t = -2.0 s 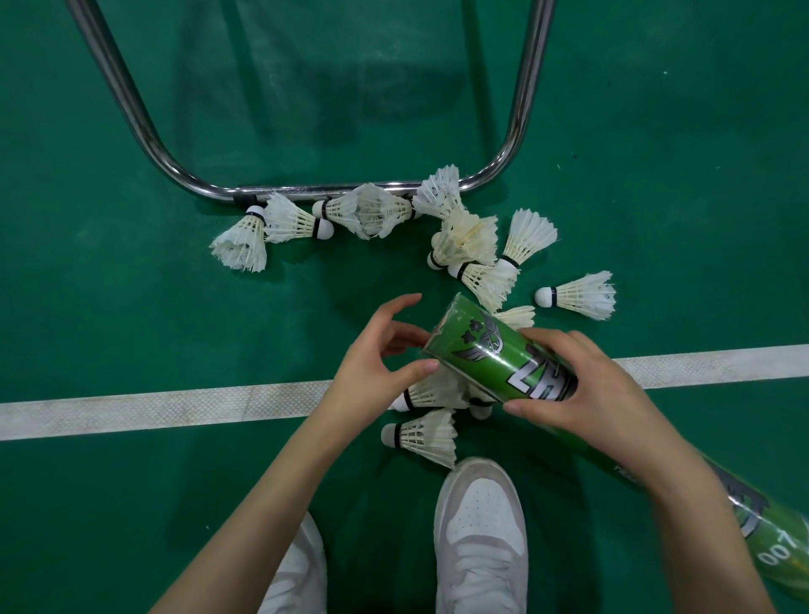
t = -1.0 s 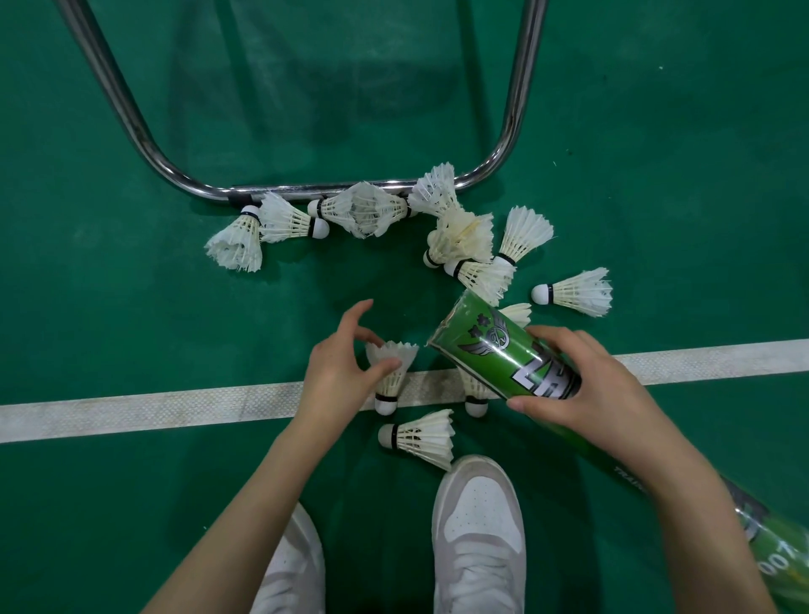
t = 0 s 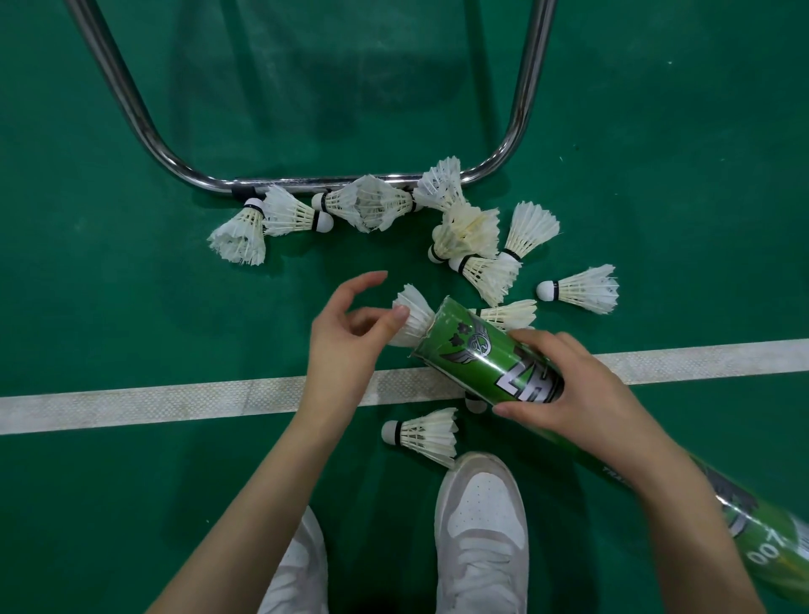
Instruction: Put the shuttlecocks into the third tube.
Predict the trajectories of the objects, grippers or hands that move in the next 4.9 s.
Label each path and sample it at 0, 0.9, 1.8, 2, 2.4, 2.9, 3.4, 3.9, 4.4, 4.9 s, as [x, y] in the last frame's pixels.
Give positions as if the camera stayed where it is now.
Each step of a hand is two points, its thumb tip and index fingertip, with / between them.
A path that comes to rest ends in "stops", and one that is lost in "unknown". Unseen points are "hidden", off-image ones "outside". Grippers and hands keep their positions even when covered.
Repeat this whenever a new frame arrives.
green shuttlecock tube: [533, 381] [523, 385] [545, 379] [547, 379] [540, 379] [531, 380] [526, 387] [528, 388] [514, 377] [477, 347]
white feather shuttlecock: [425, 434] [425, 434] [439, 423] [438, 420] [391, 374] [370, 319] [425, 319] hidden hidden hidden
left hand: [407, 304]/[390, 271] [452, 357]/[437, 277] [454, 432]/[425, 329] [452, 419]/[418, 323] [390, 351]/[340, 289] [347, 305]/[315, 272] [416, 324]/[393, 282] [465, 373]/[440, 283] [435, 344]/[408, 267] [277, 276]/[241, 242]
right hand: [491, 412]/[500, 335] [481, 419]/[488, 337] [504, 410]/[514, 334] [506, 409]/[517, 334] [498, 408]/[509, 334] [491, 412]/[500, 335] [487, 420]/[493, 341] [488, 423]/[493, 340] [473, 410]/[481, 330] [441, 382]/[446, 302]

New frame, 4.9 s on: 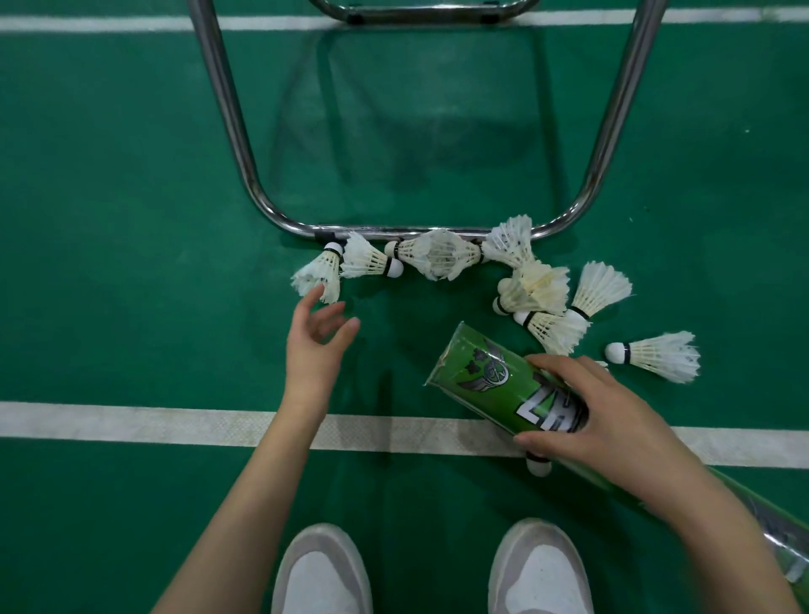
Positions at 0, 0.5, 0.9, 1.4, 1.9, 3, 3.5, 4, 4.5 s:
green shuttlecock tube: [554, 410] [536, 406] [527, 407] [522, 413] [518, 417] [541, 408] [544, 411] [542, 414] [538, 417]
white feather shuttlecock: [320, 272] [314, 269] [368, 330] [414, 349] hidden hidden hidden hidden hidden
white feather shuttlecock: [369, 258] [369, 258] [369, 258] [369, 258] [369, 258] [411, 293] [410, 321] [410, 367] hidden
left hand: [355, 318]/[325, 284] [339, 299]/[324, 267] [342, 338]/[349, 322] [401, 361]/[411, 337] [454, 406]/[434, 329] [435, 309]/[409, 275] [396, 323]/[405, 311] [404, 340]/[412, 352] [460, 383]/[441, 322]
right hand: [516, 442]/[521, 360] [500, 443]/[501, 358] [490, 442]/[493, 362] [482, 448]/[488, 366] [479, 453]/[481, 368] [502, 441]/[508, 361] [506, 444]/[511, 366] [502, 444]/[509, 367] [499, 450]/[504, 369]

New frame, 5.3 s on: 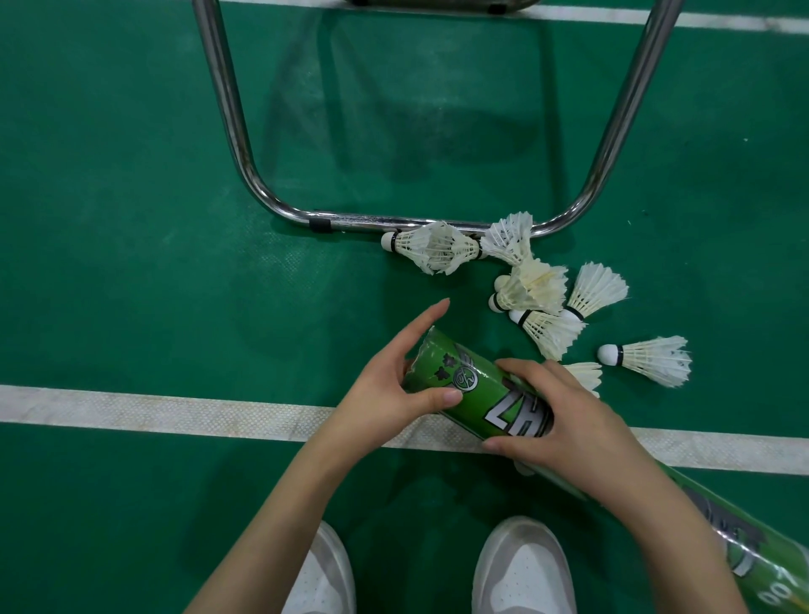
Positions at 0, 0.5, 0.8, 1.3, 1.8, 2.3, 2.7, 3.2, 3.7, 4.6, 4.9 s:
green shuttlecock tube: [522, 415] [543, 402] [548, 399] [552, 399] [550, 405] [542, 407] [542, 412] [539, 411] [548, 398] stops
white feather shuttlecock: [454, 247] [454, 247] [454, 247] [454, 265] [418, 308] [447, 330] hidden hidden hidden hidden hidden
white feather shuttlecock: [412, 244] [412, 244] [412, 244] [412, 244] [412, 244] [412, 244] [412, 244] [412, 244] [412, 244] [405, 258] [397, 265]
left hand: [465, 393]/[450, 298] [451, 293]/[446, 255] [471, 293]/[466, 260] [461, 285]/[458, 262] [395, 303]/[399, 285] [436, 343]/[429, 310] [481, 384]/[461, 324] [474, 386]/[456, 296] [462, 330]/[424, 256] [447, 296]/[386, 253] [420, 299]/[403, 260]
right hand: [481, 447]/[490, 363] [503, 431]/[513, 350] [507, 430]/[518, 348] [509, 427]/[522, 349] [508, 434]/[520, 356] [502, 440]/[513, 360] [500, 446]/[509, 362] [497, 444]/[506, 360] [506, 427]/[517, 348] stops

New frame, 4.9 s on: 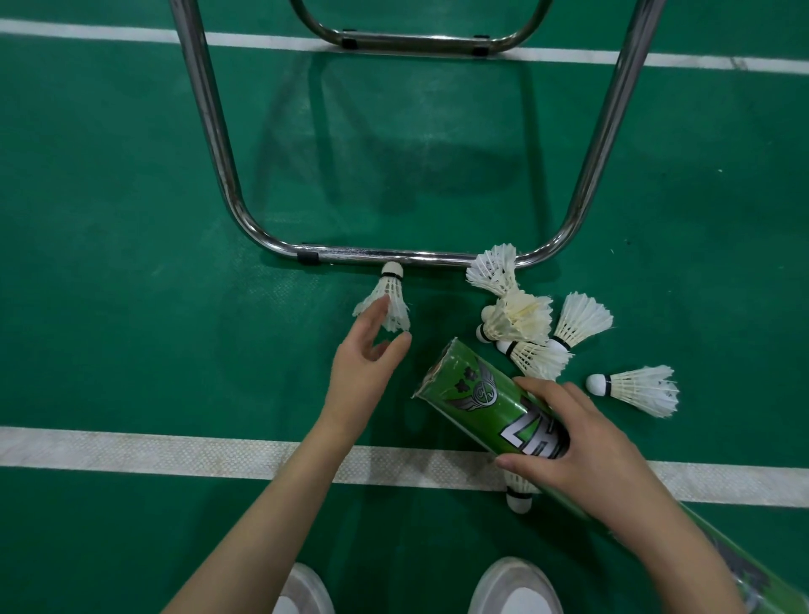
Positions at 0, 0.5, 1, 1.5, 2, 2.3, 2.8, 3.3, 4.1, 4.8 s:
green shuttlecock tube: [537, 434] [534, 438] [520, 448] [530, 457] [645, 519] [709, 559] [704, 568] [685, 554] [681, 555] [694, 561]
white feather shuttlecock: [386, 300] [402, 364] hidden hidden hidden hidden hidden hidden hidden hidden
white feather shuttlecock: [520, 490] [520, 490] [520, 490] [520, 490] [520, 490] [520, 490] [535, 461] [533, 426] hidden hidden
left hand: [409, 334]/[392, 294] [383, 374]/[381, 365] [451, 410]/[433, 357] [461, 437]/[453, 342] [509, 464]/[497, 371] [524, 478]/[536, 399] [521, 456]/[534, 398] [503, 413]/[489, 357] [603, 518]/[588, 406] [610, 508]/[606, 407]
right hand: [494, 466]/[507, 381] [493, 469]/[505, 384] [479, 484]/[486, 393] [485, 495]/[493, 398] [592, 556]/[597, 453] [649, 595]/[657, 491] [644, 597]/[654, 497] [631, 586]/[638, 483] [624, 593]/[629, 481] [634, 591]/[645, 488]

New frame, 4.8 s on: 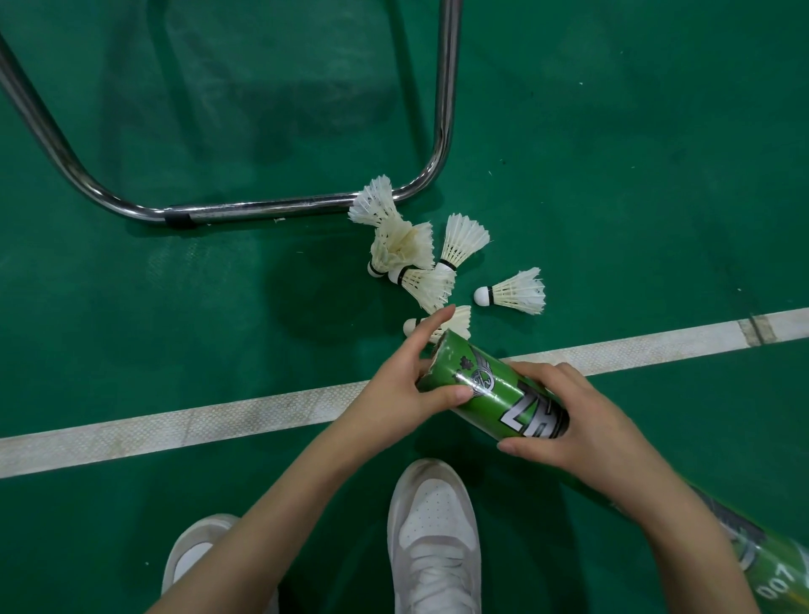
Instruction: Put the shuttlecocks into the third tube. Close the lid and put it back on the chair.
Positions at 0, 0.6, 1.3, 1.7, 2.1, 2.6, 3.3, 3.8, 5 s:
green shuttlecock tube: [538, 415] [562, 396] hidden hidden hidden hidden hidden hidden hidden
left hand: [473, 390]/[461, 305] [478, 341]/[453, 263] unknown
right hand: [496, 451]/[501, 367] [510, 432]/[527, 352] unknown

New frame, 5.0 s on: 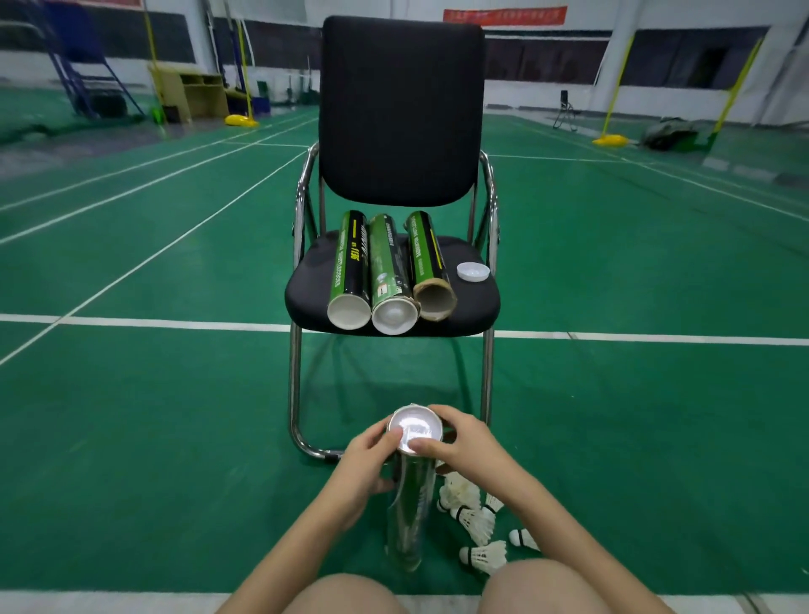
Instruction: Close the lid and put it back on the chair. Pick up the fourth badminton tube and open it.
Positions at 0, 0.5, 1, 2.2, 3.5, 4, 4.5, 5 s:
green shuttlecock tube: [412, 496] [344, 437] [181, 352] [302, 244] [333, 223] stops
white plastic lid: [415, 428] [357, 391] [263, 326] [307, 290] [311, 303] stops
black and green tube with taped rim: [427, 262] [427, 262] [427, 262] [422, 256] [424, 220] [360, 266] [330, 455] [331, 531]
left hand: [404, 427]/[408, 412] [350, 404]/[339, 354] [251, 352]/[251, 282] [311, 291]/[310, 255] [454, 273]/[460, 200] [515, 304]/[506, 216] [442, 460]/[449, 386] [422, 491]/[418, 440]
right hand: [406, 442]/[416, 409] [363, 423]/[362, 349] [285, 365]/[287, 271] [397, 291]/[399, 264] [490, 252]/[490, 216] [519, 278]/[516, 237] [456, 425]/[445, 402] [462, 472]/[459, 463]

